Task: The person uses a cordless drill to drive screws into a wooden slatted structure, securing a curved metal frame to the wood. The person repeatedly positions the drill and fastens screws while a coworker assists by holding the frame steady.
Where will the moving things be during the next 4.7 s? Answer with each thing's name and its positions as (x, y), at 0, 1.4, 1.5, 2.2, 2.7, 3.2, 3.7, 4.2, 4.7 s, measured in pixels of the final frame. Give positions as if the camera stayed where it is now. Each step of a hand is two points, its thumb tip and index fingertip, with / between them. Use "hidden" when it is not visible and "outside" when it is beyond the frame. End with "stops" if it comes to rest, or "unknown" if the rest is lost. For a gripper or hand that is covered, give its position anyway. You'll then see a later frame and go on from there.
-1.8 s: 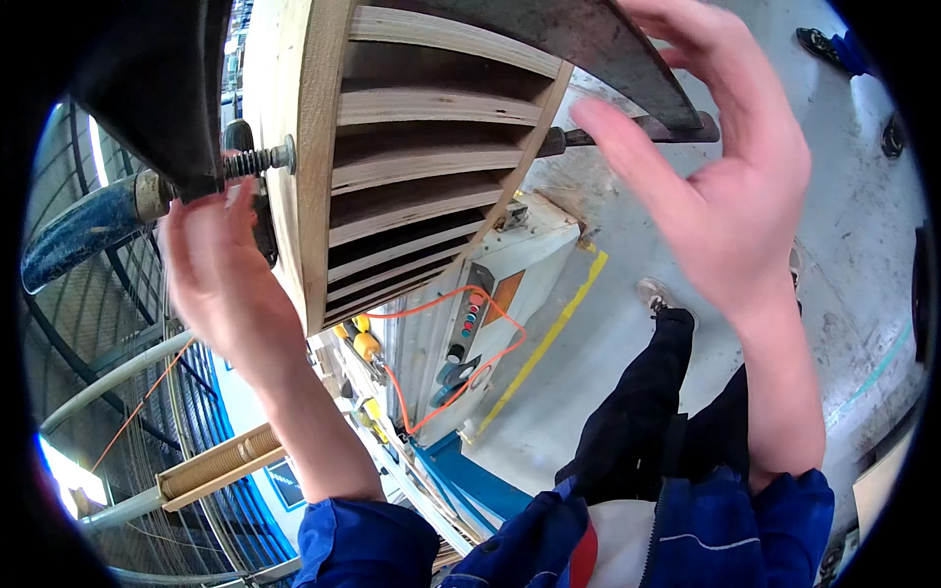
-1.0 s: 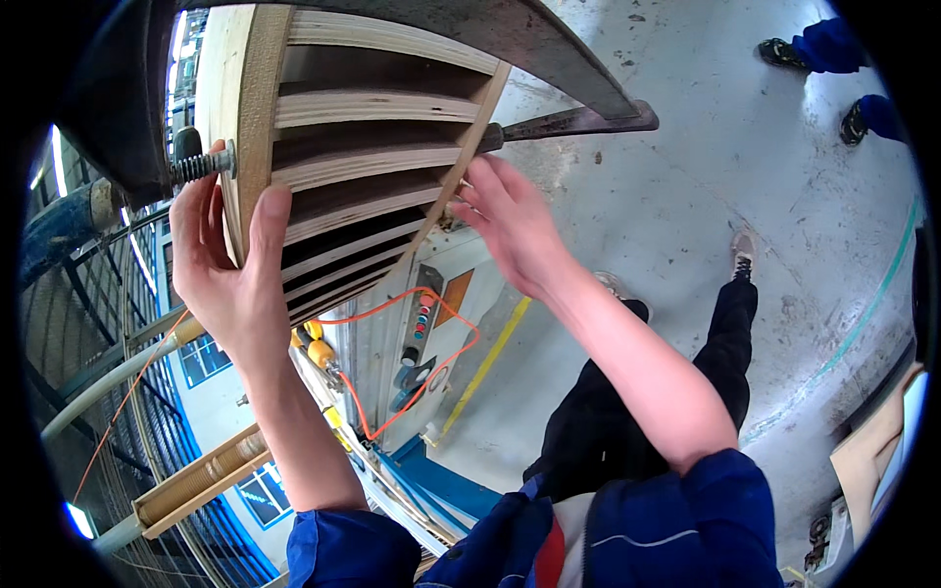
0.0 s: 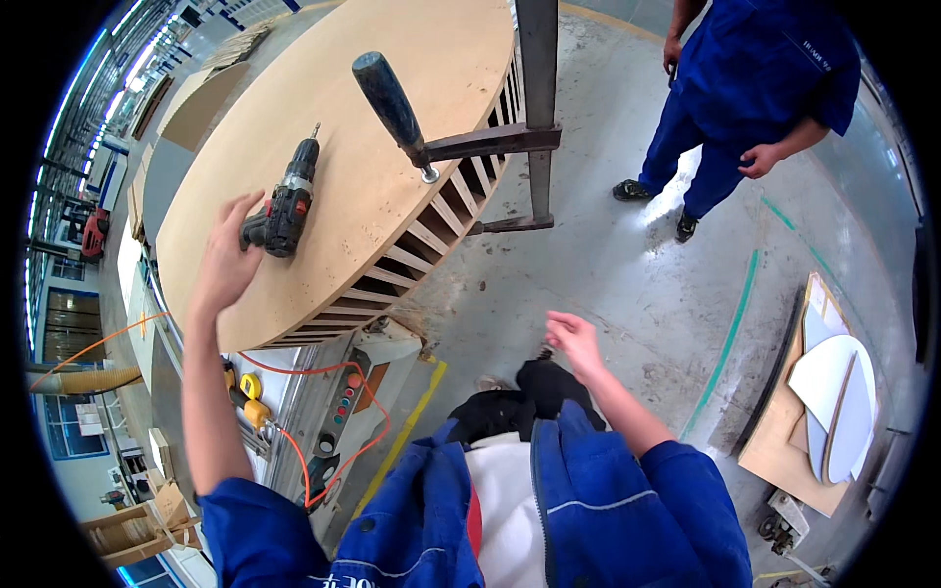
black cordless drill: (287, 210) (305, 162) (305, 162) (304, 165) (288, 179) (287, 174) (281, 176) (279, 178) (311, 161)
left hand: (251, 247)/(259, 192) (292, 200)/(297, 190) (292, 204)/(295, 196) (285, 203)/(301, 186) (259, 209)/(278, 177) (277, 167)/(269, 152) (265, 168)/(256, 147) (267, 175)/(274, 156) (312, 172)/(317, 158)
right hand: (549, 323)/(547, 314) (516, 112)/(517, 114) (515, 114)/(514, 116) (500, 112)/(514, 126) (493, 119)/(503, 126) (490, 129)/(501, 129) (485, 128)/(498, 122) (481, 117)/(497, 120) (480, 114)/(501, 121)

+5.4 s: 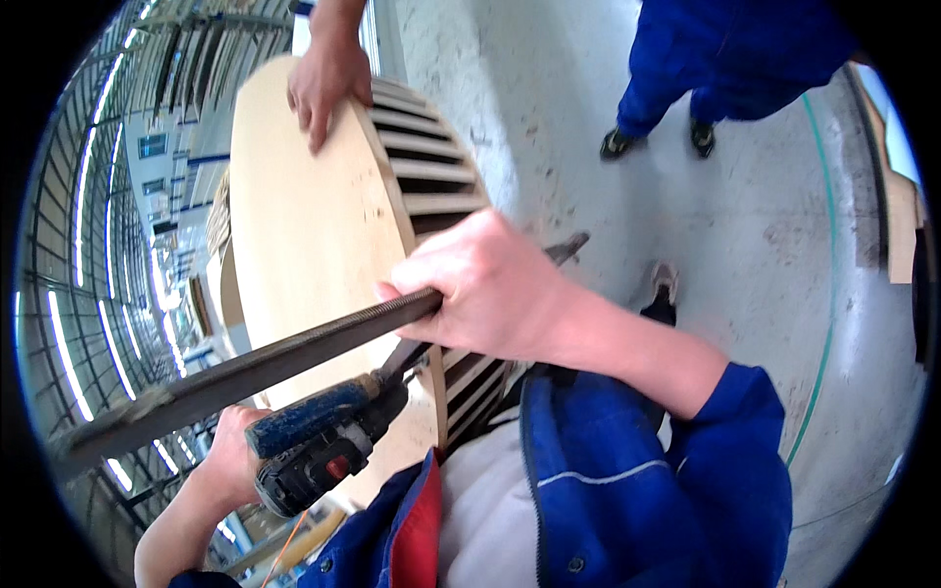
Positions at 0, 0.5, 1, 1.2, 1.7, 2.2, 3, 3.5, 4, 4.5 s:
black cordless drill: (324, 454) (331, 444) (309, 433) (307, 431) (313, 443) (322, 453) (321, 454) (350, 436) (368, 442) (372, 423)
left hand: (304, 469)/(298, 443) (317, 466)/(318, 418) (313, 477)/(311, 437) (314, 479)/(311, 438) (311, 474)/(309, 446) (326, 471)/(315, 428) (321, 457)/(314, 416) (329, 465)/(322, 447) (381, 467)/(363, 450) (393, 444)/(355, 429)
right hand: (395, 317)/(391, 291) (393, 281)/(418, 258) (403, 262)/(423, 256) (401, 258)/(426, 253) (400, 268)/(419, 251) (404, 265)/(408, 251) (394, 281)/(414, 265) (406, 255)/(420, 237) (501, 376)/(428, 328) (482, 383)/(433, 349)

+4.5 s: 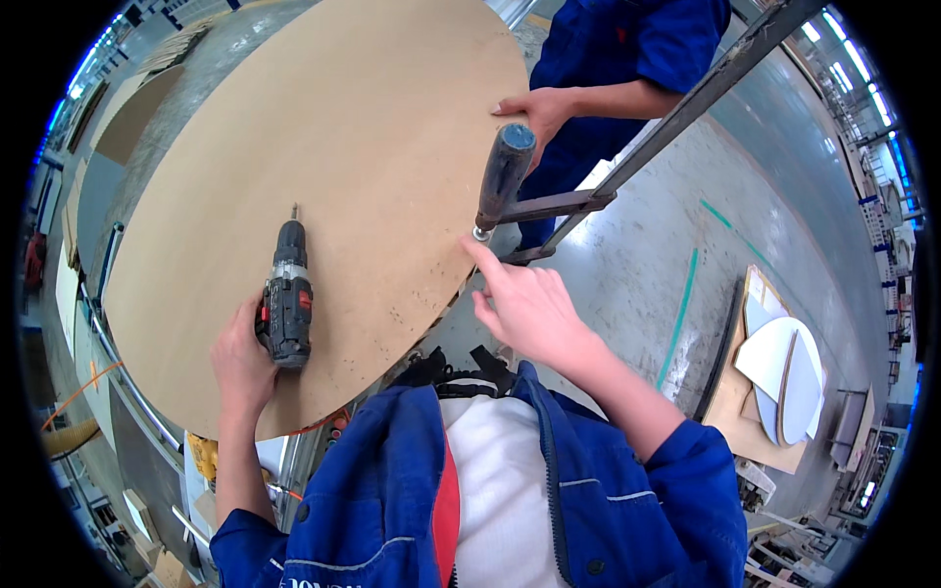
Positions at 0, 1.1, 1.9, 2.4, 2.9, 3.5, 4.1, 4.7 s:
black cordless drill: (288, 301) (348, 251) (360, 229) (333, 239) (372, 280) (292, 303) (301, 301) (301, 301)
left hand: (296, 338)/(263, 298) (358, 307)/(351, 286) (362, 282)/(358, 247) (317, 283)/(339, 229) (364, 323)/(364, 298) (273, 341)/(270, 288) (418, 337)/(414, 284) (474, 316)/(488, 267)
right hand: (484, 298)/(472, 249) (579, 181)/(600, 156) (550, 164)/(553, 168) (537, 177)/(557, 178) (550, 171)/(562, 174) (469, 257)/(469, 238) (483, 264)/(486, 251) (539, 334)/(538, 338)

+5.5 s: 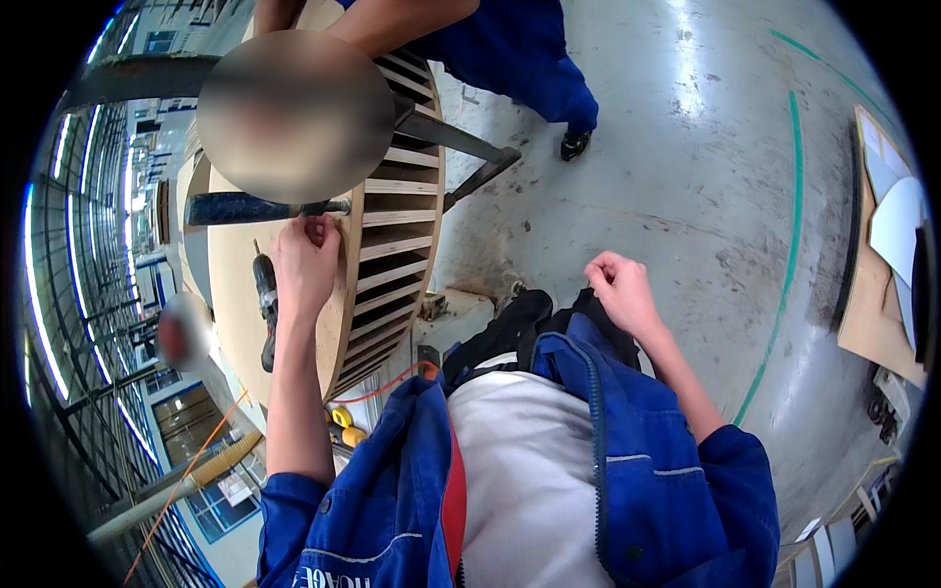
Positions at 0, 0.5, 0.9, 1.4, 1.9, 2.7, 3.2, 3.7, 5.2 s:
black cordless drill: (268, 301) (268, 301) (268, 301) (268, 301) (268, 301) (297, 311) (299, 319) (293, 334) (312, 379)
small metal screw: hidden hidden hidden hidden hidden (246, 182) (276, 162) hidden (322, 281)
left hand: (329, 219)/(324, 227) (350, 250)/(330, 226) (339, 257)/(318, 241) (341, 257)/(320, 241) (337, 267)/(325, 252) (312, 355)/(274, 318) (310, 356)/(276, 327) (301, 366)/(271, 335) (315, 399)/(301, 377)
right hand: (590, 267)/(592, 272) (453, 256)/(452, 242) (357, 235)/(363, 224) (360, 230)/(357, 227) (395, 227)/(393, 211) (344, 301)/(352, 290) (302, 147)/(309, 128) (284, 186)/(294, 176) (351, 244)/(341, 254)

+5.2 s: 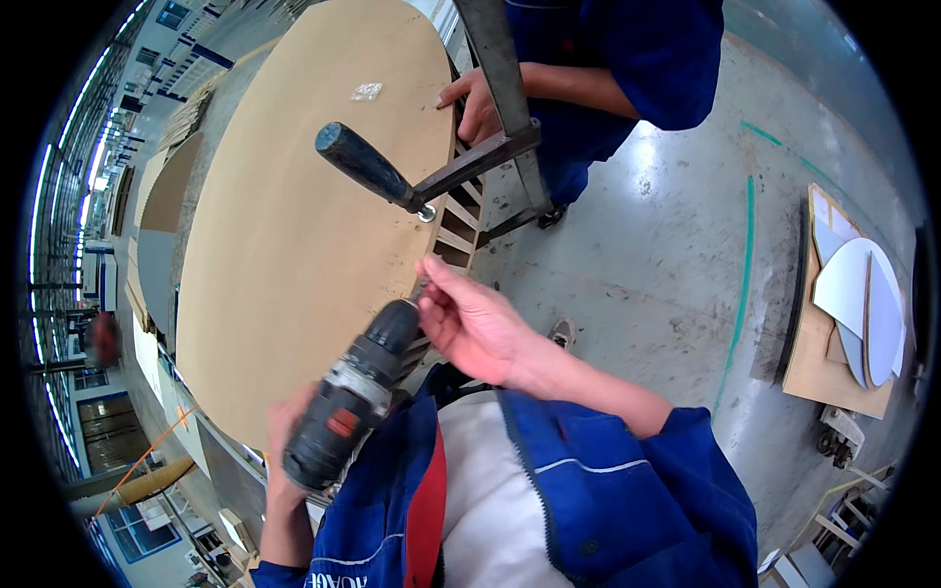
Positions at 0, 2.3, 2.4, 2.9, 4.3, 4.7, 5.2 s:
black cordless drill: (350, 400) (277, 249) (264, 235) (273, 223) (283, 227) (279, 220) (282, 250)
small metal screw: (423, 287) (421, 212) (421, 212) (410, 223) (443, 204) stops
left hand: (347, 423)/(334, 397) (260, 300)/(266, 274) (255, 294)/(259, 274) (262, 279)/(276, 261) (265, 276)/(274, 247) (263, 274)/(270, 248) (260, 309)/(274, 273)
right hand: (440, 259)/(423, 267) (474, 182)/(497, 163) (428, 245)/(431, 234) (413, 239)/(415, 230) (512, 123)/(546, 104) (448, 106)/(466, 117) (455, 106)/(468, 106)

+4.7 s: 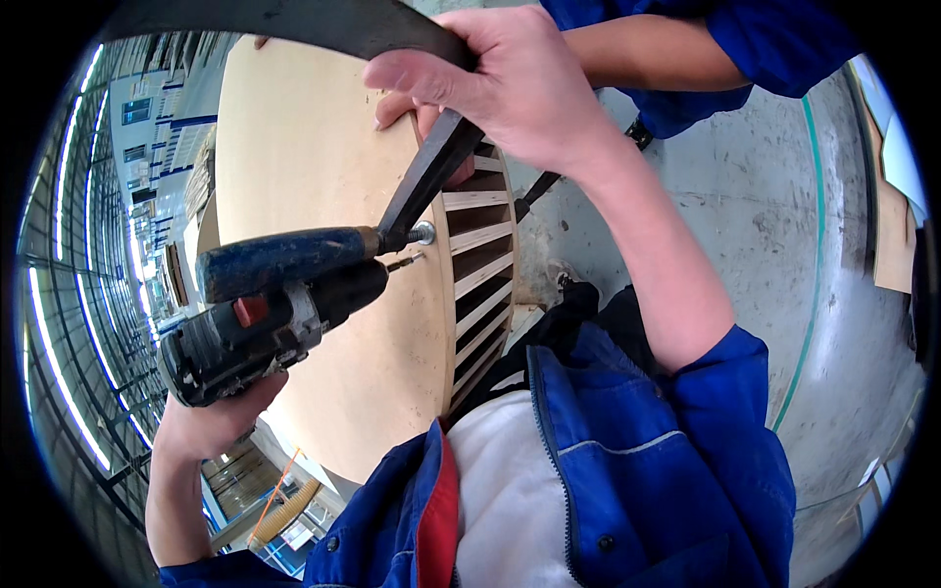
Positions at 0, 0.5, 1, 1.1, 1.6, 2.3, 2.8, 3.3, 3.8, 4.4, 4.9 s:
black cordless drill: (259, 326) (279, 355) (276, 355) (270, 355) (275, 368) (295, 382) (344, 397) (303, 372) (262, 331) (264, 337) (264, 338)
left hand: (276, 380)/(273, 348) (290, 412)/(286, 373) (280, 414)/(278, 377) (275, 418)/(272, 376) (274, 420)/(271, 377) (320, 423)/(312, 392) (368, 422)/(364, 414) (324, 411)/(318, 387) (292, 388)/(288, 363) stops
right hand: (353, 108)/(411, 93) (367, 100)/(407, 78) (349, 108)/(397, 79) (349, 110)/(398, 80) (344, 109)/(390, 76) (438, 237)/(462, 216) (423, 270)/(428, 207) (424, 257)/(419, 218) (420, 262)/(419, 222) (421, 263)/(421, 223) (438, 263)/(428, 227)

